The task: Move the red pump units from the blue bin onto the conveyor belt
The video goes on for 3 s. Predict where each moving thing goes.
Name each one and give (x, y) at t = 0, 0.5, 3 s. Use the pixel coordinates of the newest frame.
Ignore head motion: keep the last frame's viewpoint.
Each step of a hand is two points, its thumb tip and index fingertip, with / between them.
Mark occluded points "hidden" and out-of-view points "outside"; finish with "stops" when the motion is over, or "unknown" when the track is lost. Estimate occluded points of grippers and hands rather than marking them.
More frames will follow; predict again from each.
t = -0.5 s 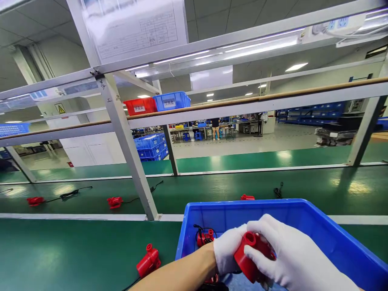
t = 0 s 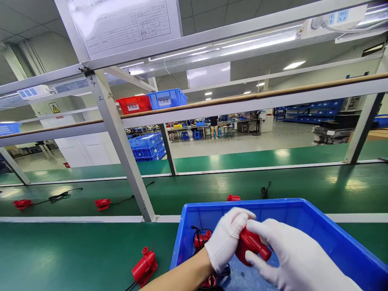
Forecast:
red pump with black cord: (252, 245) (223, 193) (226, 220)
left hand: (248, 217)/(253, 221) (229, 193)/(226, 186) (217, 195)/(232, 204)
right hand: (252, 250)/(248, 234) (260, 218)/(261, 221) (246, 250)/(244, 247)

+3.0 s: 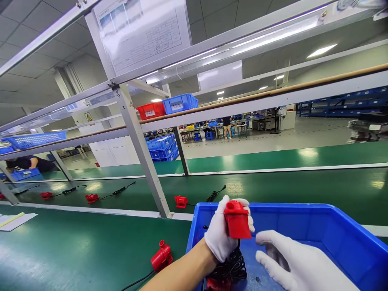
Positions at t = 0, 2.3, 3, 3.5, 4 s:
red pump with black cord: hidden (294, 155) (203, 223) stops
left hand: (228, 195)/(244, 205) (235, 257)/(226, 244) (211, 215)/(213, 216) (215, 233)/(215, 236) (240, 225)/(247, 239)
right hand: (259, 252)/(257, 248) (302, 155)/(314, 160) (234, 209)/(239, 213) unknown

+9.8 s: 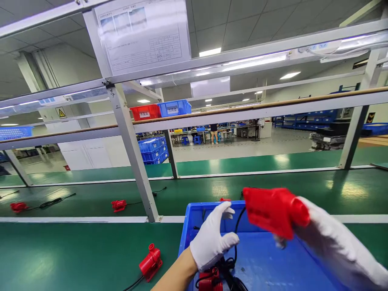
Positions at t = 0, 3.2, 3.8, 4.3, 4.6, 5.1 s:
red pump with black cord: (274, 210) hidden hidden (260, 191) stops
red pump with black cord: hidden hidden hidden (235, 213) (248, 222) (252, 225)

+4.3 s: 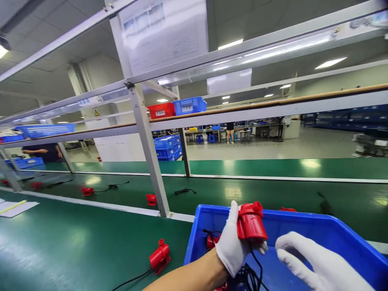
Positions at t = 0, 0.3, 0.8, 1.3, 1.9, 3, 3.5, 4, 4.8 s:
red pump with black cord: (251, 222) (263, 237) (266, 241) (271, 244) (261, 250) (268, 246) (277, 248) outside (253, 210)
left hand: (229, 202)/(261, 224) (244, 211)/(264, 215) (248, 214)/(266, 212) (256, 214)/(285, 220) (260, 222)/(275, 220) (257, 220)/(264, 222) (251, 216)/(271, 236) (264, 225)/(280, 246) (237, 201)/(250, 209)
right hand: (276, 256)/(273, 259) (268, 262)/(263, 253) (274, 261)/(267, 240) (290, 264)/(280, 244) (293, 256)/(275, 229) unknown

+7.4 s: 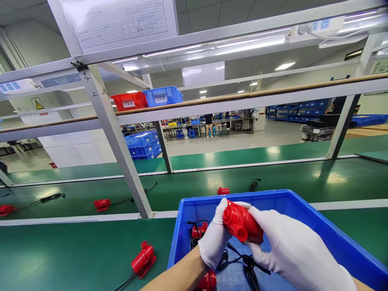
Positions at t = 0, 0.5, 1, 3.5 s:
left hand: (223, 197)/(248, 207) (227, 202)/(241, 198) (230, 205)/(237, 196) unknown
right hand: (255, 236)/(247, 216) (258, 233)/(248, 212) (248, 244)/(255, 246) unknown

